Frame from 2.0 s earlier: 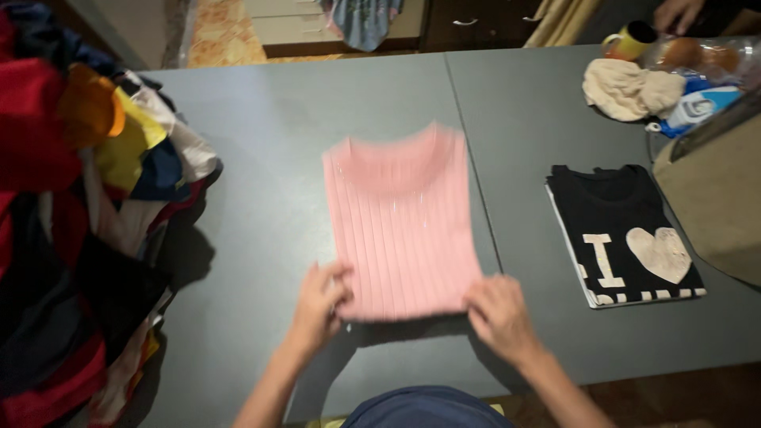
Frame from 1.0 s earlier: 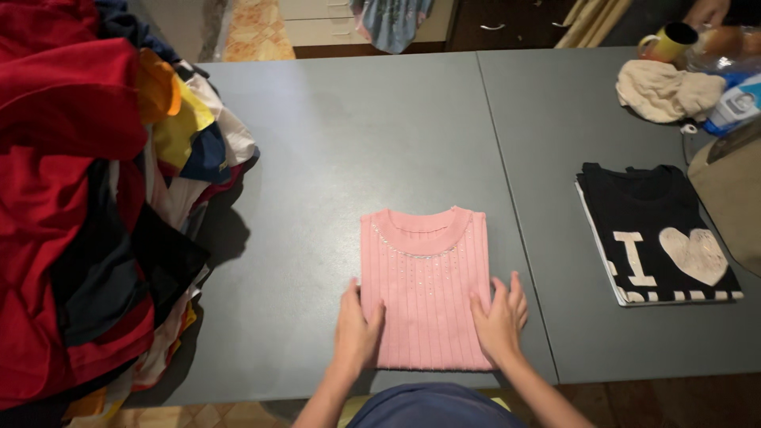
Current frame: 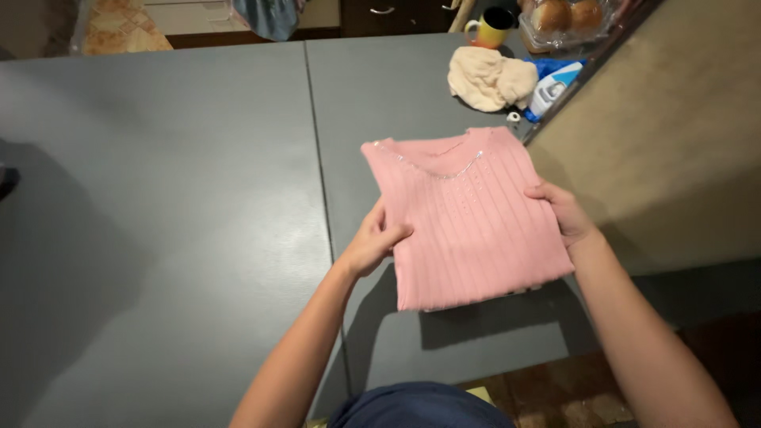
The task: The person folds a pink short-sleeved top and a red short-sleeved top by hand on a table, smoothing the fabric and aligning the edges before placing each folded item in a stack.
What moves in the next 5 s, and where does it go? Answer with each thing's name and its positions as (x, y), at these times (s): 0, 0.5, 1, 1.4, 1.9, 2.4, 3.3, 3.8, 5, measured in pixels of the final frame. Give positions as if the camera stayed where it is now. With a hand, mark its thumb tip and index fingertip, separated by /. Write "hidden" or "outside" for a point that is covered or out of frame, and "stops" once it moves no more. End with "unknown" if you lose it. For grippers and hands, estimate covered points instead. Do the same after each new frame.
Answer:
pink ribbed top: (471, 221) (489, 224) (499, 222) (497, 216) (498, 210) (491, 207) (371, 238) stops
red short-sleeved top: outside outside outside outside outside outside outside outside (106, 336)
left hand: (410, 230)/(407, 195) (444, 255)/(412, 217) (440, 254)/(410, 217) (437, 215)/(403, 194) (423, 197)/(398, 170) (438, 263)/(405, 235) (220, 295)/(220, 280) outside (98, 324)/(75, 310)
right hand: (531, 193)/(505, 181) (526, 224)/(531, 201) (541, 231)/(549, 212) (517, 193)/(531, 172) (505, 185)/(526, 151) (452, 235)/(461, 201) (230, 288)/(210, 270) outside (236, 315)/(240, 308)

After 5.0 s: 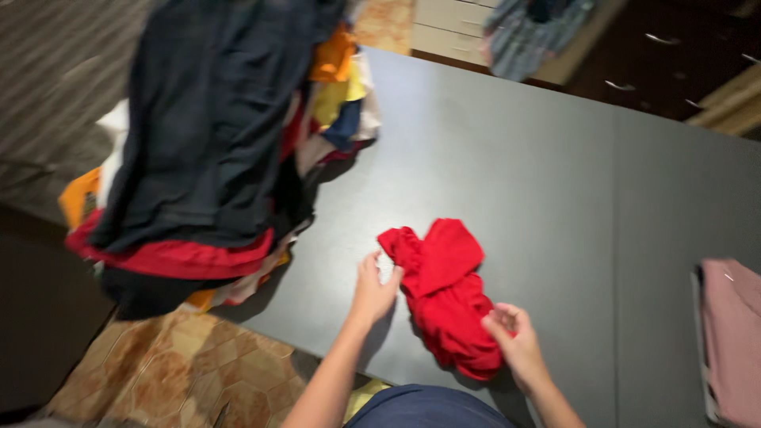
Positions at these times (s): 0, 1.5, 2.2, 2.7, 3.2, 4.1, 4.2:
red short-sleeved top: (446, 291) (558, 287) (563, 310) (602, 327) (600, 334) (545, 353) (546, 341)
left hand: (395, 269)/(380, 249) (475, 290)/(493, 264) (487, 281)/(497, 264) (518, 304)/(543, 263) (553, 326)/(564, 297) (493, 293)/(525, 289) (486, 293)/(521, 289)
right hand: (495, 319)/(495, 313) (606, 330)/(605, 318) (580, 356)/(595, 325) (618, 317)/(612, 297) (613, 312)/(631, 300) (535, 345)/(524, 317) (532, 345)/(529, 314)

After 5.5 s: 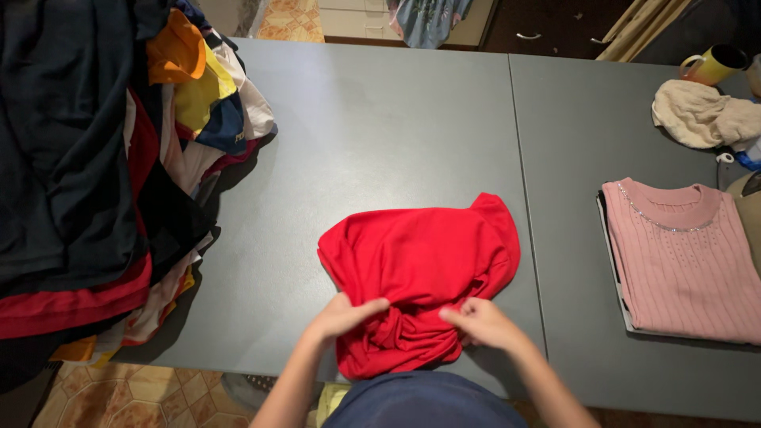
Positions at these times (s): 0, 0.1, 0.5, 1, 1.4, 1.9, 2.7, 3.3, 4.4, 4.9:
red short-sleeved top: (416, 276) (417, 280) (429, 255) (432, 271) (421, 281) (421, 284) (431, 279) (439, 273) (417, 256) (434, 242)
left hand: (379, 297)/(375, 296) (395, 297)/(394, 292) (322, 246)/(347, 234) (374, 266)/(397, 258) (356, 268)/(386, 278) (358, 265)/(389, 262) (402, 271)/(434, 240) (428, 273)/(448, 270) (291, 256)/(329, 242) (410, 259)/(435, 275)
right hand: (455, 309)/(464, 323) (439, 312)/(456, 313) (534, 257)/(530, 244) (461, 281)/(452, 271) (490, 240)/(490, 242) (443, 271)/(405, 275) (445, 282)/(445, 265) (507, 261)/(513, 257) (548, 209)/(562, 188) (406, 268)/(399, 251)

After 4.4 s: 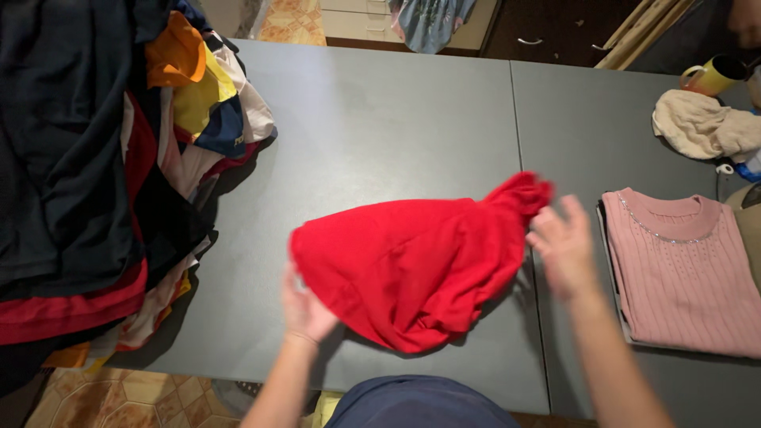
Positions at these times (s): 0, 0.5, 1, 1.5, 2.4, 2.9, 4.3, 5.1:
red short-sleeved top: (416, 264) (434, 250) (423, 246) (418, 252) (430, 255) (426, 254) (400, 77) (446, 210)
left hand: (290, 262)/(328, 248) (409, 267)/(435, 283) (291, 237)/(313, 226) (314, 291)/(319, 282) (335, 285)/(332, 274) (300, 276)/(289, 252) (277, 124)/(276, 98) (512, 376)/(516, 362)
right hand: (549, 219)/(563, 198) (405, 277)/(399, 260) (574, 262)/(560, 253) (522, 284)/(528, 278) (556, 260)/(560, 251) (570, 253)/(573, 248) (531, 125)/(521, 100) (572, 177)/(609, 156)

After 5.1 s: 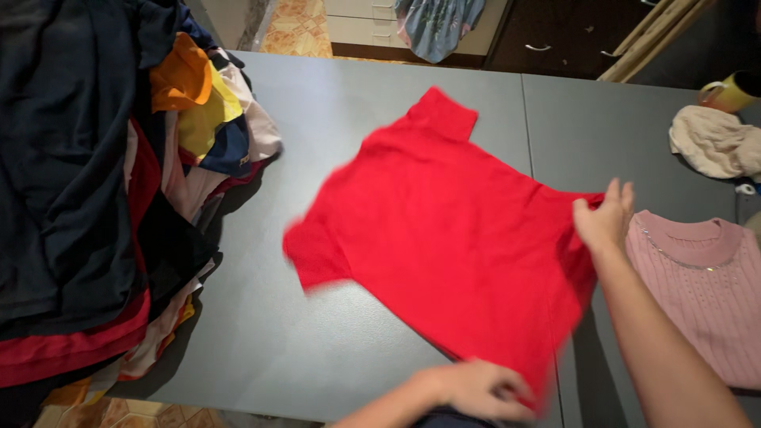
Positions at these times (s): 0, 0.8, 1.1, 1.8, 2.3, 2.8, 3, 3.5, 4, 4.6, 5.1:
red short-sleeved top: (452, 232) (451, 255) (406, 282) (424, 270) (411, 252) (409, 266) (412, 267) (411, 278) (420, 276) (415, 284) (437, 303)
left hand: (521, 414)/(525, 397) (300, 284)/(295, 268) (258, 340)/(245, 322) (328, 171)/(325, 177) (399, 214)/(387, 184) (307, 293)/(264, 274) (278, 320)/(241, 294) (271, 413)/(266, 367) (287, 294)/(270, 285) (272, 314)/(257, 302) (292, 332)/(278, 318)
right hand: (581, 199)/(619, 178) (507, 289)/(523, 261) (520, 286)/(533, 259) (533, 197)/(538, 198) (441, 221)/(452, 196) (489, 332)/(515, 301) (490, 383)/(503, 336) (566, 385)/(542, 364) (548, 313)/(560, 313) (560, 339)/(568, 340) (588, 363)/(598, 366)

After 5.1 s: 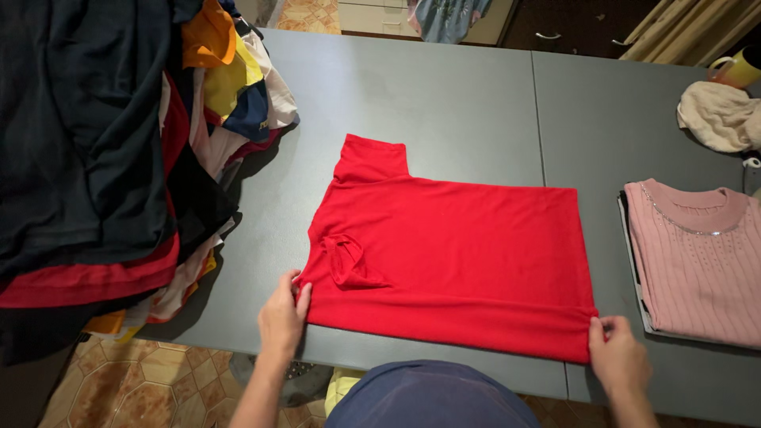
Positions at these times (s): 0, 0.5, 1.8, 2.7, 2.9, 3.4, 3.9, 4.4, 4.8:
red short-sleeved top: (447, 262) (445, 262) (447, 258) (441, 261) (446, 259) (444, 262) (452, 267) (448, 283) (450, 290)
left hand: (308, 285)/(295, 271) (338, 290)/(313, 266) (373, 276)/(326, 251) (376, 281)/(332, 240) (368, 263)/(328, 223) (357, 200)/(330, 175) (347, 156)/(345, 151) (307, 255)/(321, 252) (318, 226)/(316, 219)
right hand: (593, 321)/(603, 326) (506, 291)/(529, 264) (336, 247)/(346, 229) (367, 246)/(375, 253) (390, 252)/(386, 232) (533, 224)/(553, 202) (564, 203)/(573, 193) (606, 264)/(603, 256) (583, 246)/(583, 240)

